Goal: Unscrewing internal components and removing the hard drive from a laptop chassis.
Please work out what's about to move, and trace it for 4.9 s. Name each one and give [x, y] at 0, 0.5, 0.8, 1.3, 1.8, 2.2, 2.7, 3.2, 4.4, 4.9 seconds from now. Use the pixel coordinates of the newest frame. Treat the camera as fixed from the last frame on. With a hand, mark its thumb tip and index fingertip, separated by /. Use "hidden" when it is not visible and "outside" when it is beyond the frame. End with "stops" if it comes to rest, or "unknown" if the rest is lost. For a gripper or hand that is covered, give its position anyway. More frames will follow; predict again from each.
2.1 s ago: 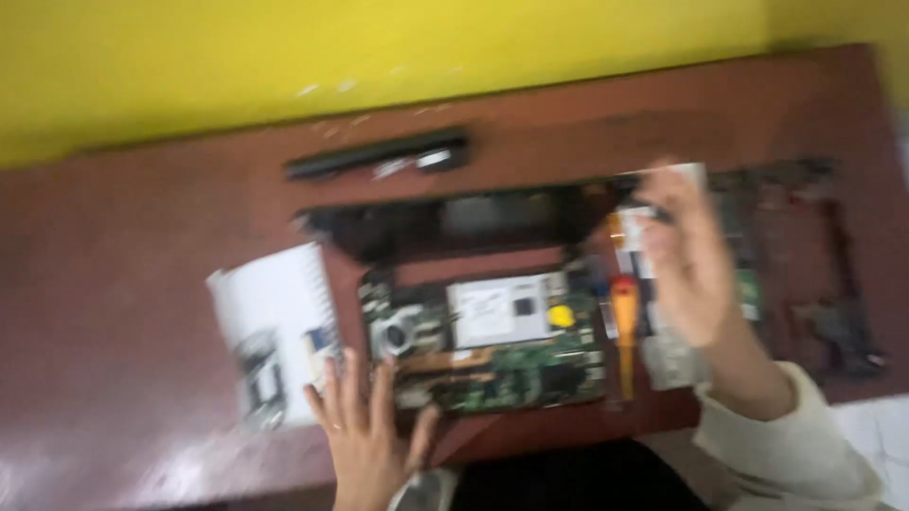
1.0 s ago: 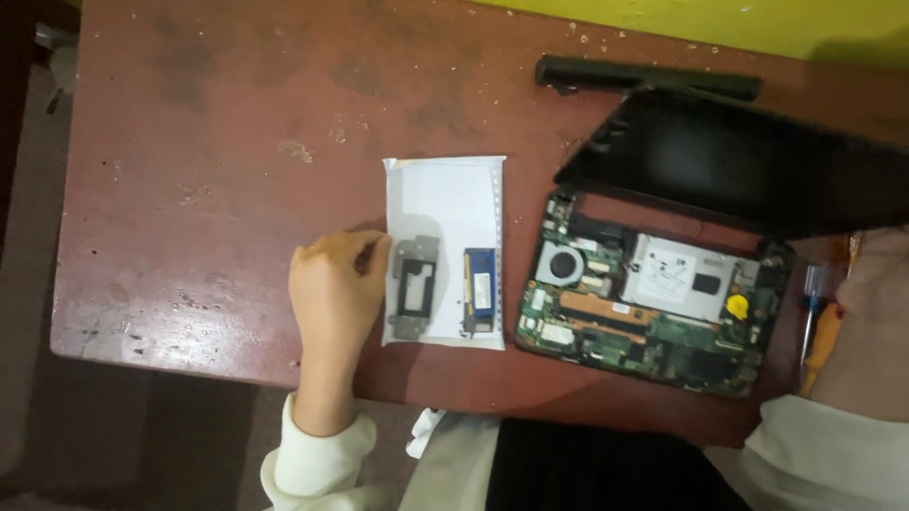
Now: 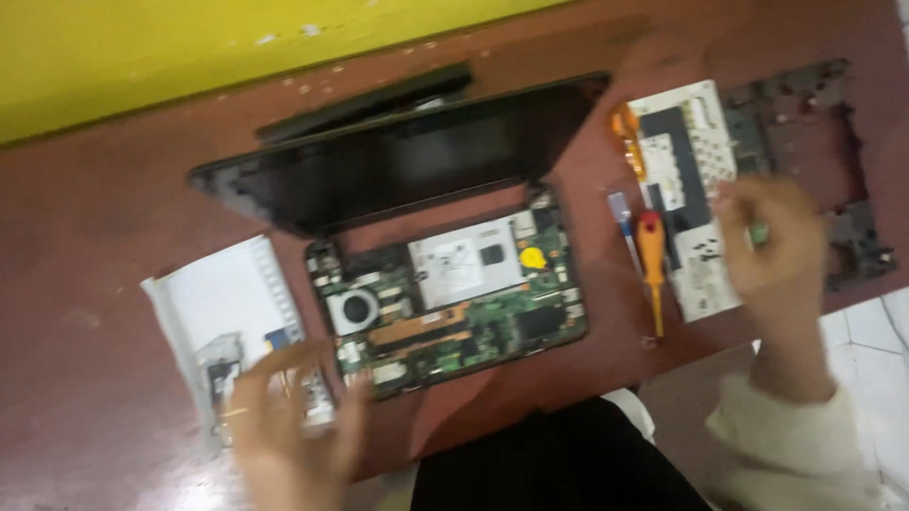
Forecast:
orange screwdriver with red cap: [652, 260] [645, 238] [597, 235] [595, 248] [595, 248] [595, 248] [595, 248] [595, 248] [587, 249] [624, 265]
translucent amber screwdriver: [632, 149] [630, 144] [590, 148] [581, 163] stops
small blue screwdriver: [625, 227] [624, 208] [569, 212] stops
laptop keyboard with silver backing: [690, 199] [690, 199] [690, 199] [698, 176] [661, 185] [669, 188] [652, 196] [645, 202] stops
left hand: [358, 369]/[325, 353] [584, 335]/[587, 297] [573, 329]/[583, 291] [575, 339]/[608, 302] [576, 335]/[608, 296] [577, 339]/[607, 297] [578, 343]/[605, 297] [577, 341]/[606, 295] [472, 404]/[479, 371] [527, 379]/[539, 314]
right hand: [728, 200]/[720, 191] [625, 235]/[657, 200] [587, 235]/[611, 204] [658, 241]/[736, 195] [624, 250]/[701, 217] [681, 236]/[731, 204] [648, 254]/[694, 215] [645, 257]/[694, 220] [582, 248]/[593, 222] [640, 267]/[705, 233]

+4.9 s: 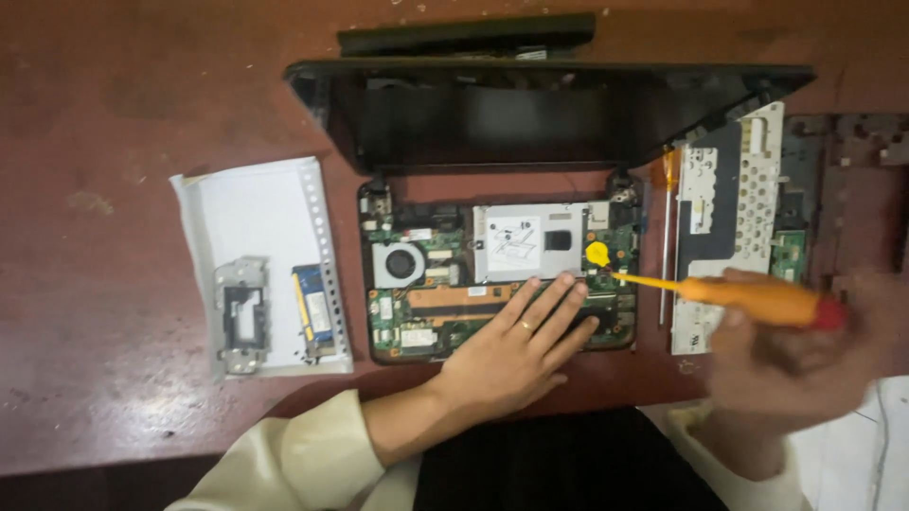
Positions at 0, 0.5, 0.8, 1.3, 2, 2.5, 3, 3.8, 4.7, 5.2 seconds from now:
orange screwdriver with red cap: [739, 295] [694, 307] [697, 303] [698, 301] [672, 315] [670, 303] [668, 289] [683, 319] [670, 293] [677, 301]
left hand: [563, 381]/[599, 318] [565, 373]/[600, 312] [567, 374]/[602, 310] [569, 371]/[602, 309] [571, 372]/[604, 308] [568, 372]/[603, 309] [569, 373]/[601, 307] [635, 337]/[657, 243] [665, 313]/[696, 277] [660, 312]/[682, 283]
right hand: [758, 302]/[872, 287] [688, 310]/[751, 293] [689, 306]/[758, 289] [692, 305]/[752, 288] [665, 330]/[713, 307] [674, 328]/[694, 314] [670, 320]/[682, 308] [731, 327]/[669, 344] [680, 315]/[715, 252] [702, 322]/[721, 263]

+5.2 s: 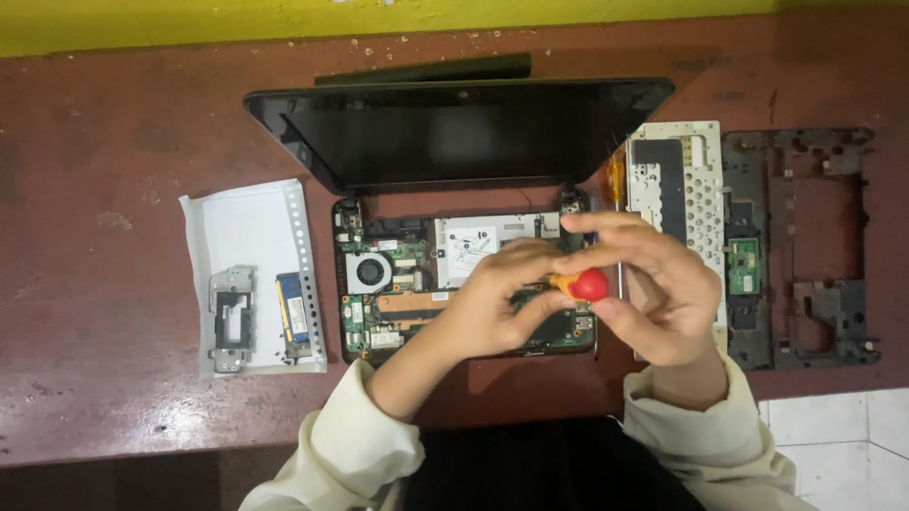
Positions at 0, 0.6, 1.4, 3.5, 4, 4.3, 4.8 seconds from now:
orange screwdriver with red cap: [578, 285] [566, 280] [570, 281] hidden hidden [726, 236] [612, 242]
left hand: [575, 301]/[588, 272] [566, 296]/[572, 266] [579, 298]/[573, 268] [244, 270]/[237, 276] [272, 262]/[262, 258] [236, 274]/[235, 258] [473, 368]/[474, 346]
right hand: [593, 300]/[590, 243] [555, 325]/[585, 266] [592, 295]/[570, 261] unknown

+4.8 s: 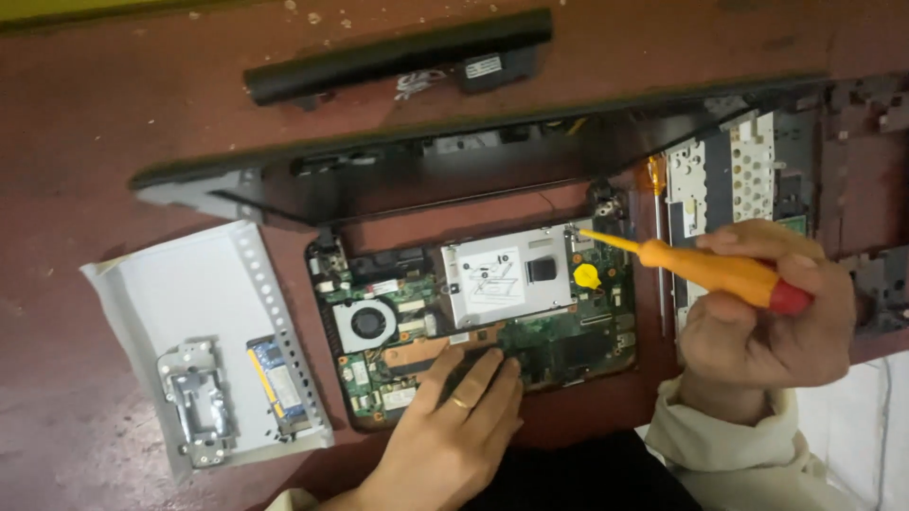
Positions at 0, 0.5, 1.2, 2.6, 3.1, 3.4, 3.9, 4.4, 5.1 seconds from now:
orange screwdriver with red cap: [706, 268] [697, 261] [709, 232] [668, 280] [681, 265] [682, 300] [667, 276] [684, 271] [687, 252]
left hand: [522, 412]/[519, 386] [525, 406]/[521, 386] [524, 407]/[521, 387] [665, 298]/[654, 255] [664, 309]/[690, 234] [654, 298]/[675, 270] [636, 277]/[644, 245] [661, 280]/[646, 247] [659, 271]/[655, 230]
right hand: [727, 301]/[788, 262] [717, 287]/[774, 248] [747, 231]/[803, 201] [695, 288]/[718, 258] [695, 282]/[731, 243] [671, 339]/[726, 290] [693, 328]/[697, 264] [667, 330]/[694, 223] [717, 300]/[725, 221]

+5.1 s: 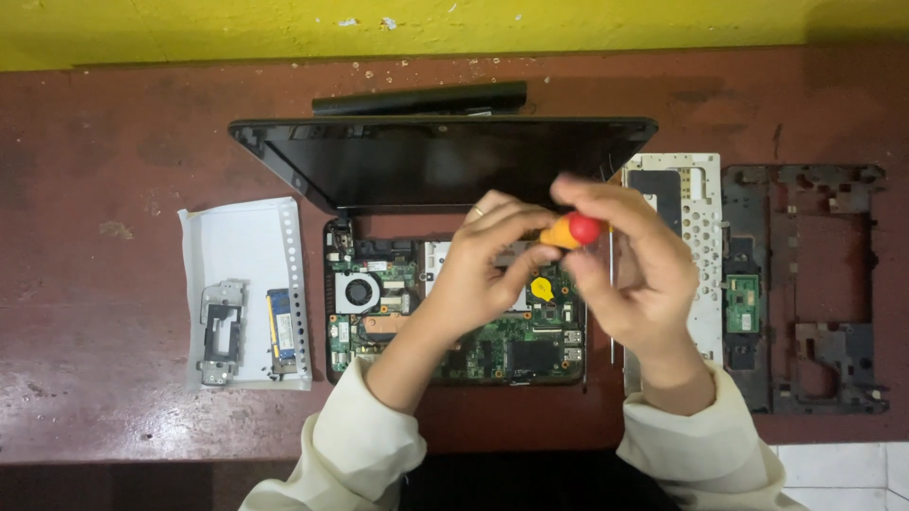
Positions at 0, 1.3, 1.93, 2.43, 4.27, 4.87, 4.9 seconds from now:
orange screwdriver with red cap: [568, 231] [560, 242] [561, 225] [641, 223] [702, 257] [602, 294] [602, 291]
left hand: [559, 252]/[562, 224] [570, 258]/[556, 225] [552, 251]/[558, 216] [534, 261]/[529, 219] [252, 284]/[257, 284] [381, 350]/[388, 314] [392, 350]/[395, 312]
right hand: [571, 255]/[577, 201] [548, 260]/[569, 213] [556, 248]/[592, 205] [645, 227]/[687, 180] [687, 188]/[684, 174] [590, 281]/[614, 250] [589, 279]/[614, 249]

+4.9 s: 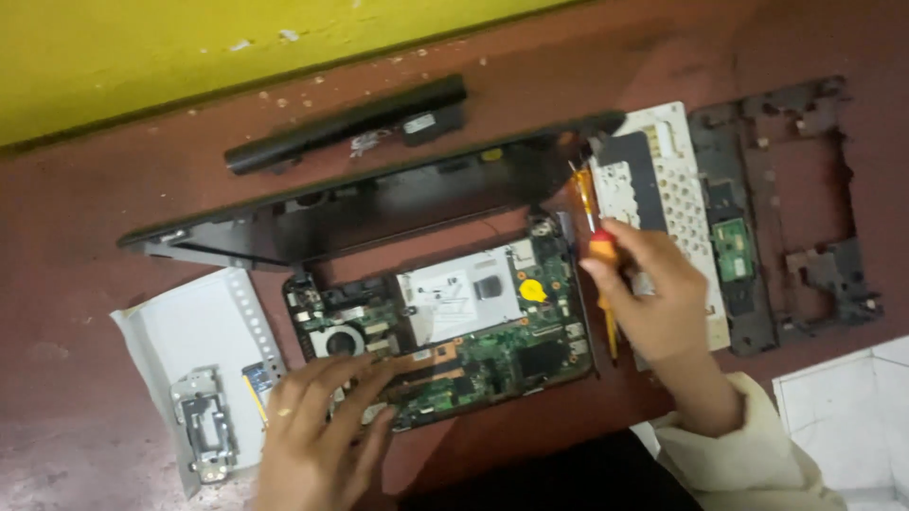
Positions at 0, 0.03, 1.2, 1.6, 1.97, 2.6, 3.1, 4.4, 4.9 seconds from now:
orange screwdriver with red cap: [605, 277] [604, 274] [460, 333] [429, 342] [413, 360] [452, 351] [412, 369] [396, 341] [398, 341]
left hand: [391, 405]/[387, 366] [402, 401]/[395, 362] [431, 350]/[389, 307] [427, 357]/[394, 312] [405, 369]/[389, 314] [428, 366]/[425, 329] [412, 372]/[405, 342] [415, 359]/[405, 315] [398, 359]/[386, 318]
right hand: [589, 265]/[607, 227] [588, 263]/[606, 226] [456, 356]/[471, 316] [417, 365]/[430, 322] [435, 378]/[424, 369] [466, 366]/[471, 331] [413, 408]/[401, 361] [391, 418]/[378, 328] [410, 354]/[343, 342]

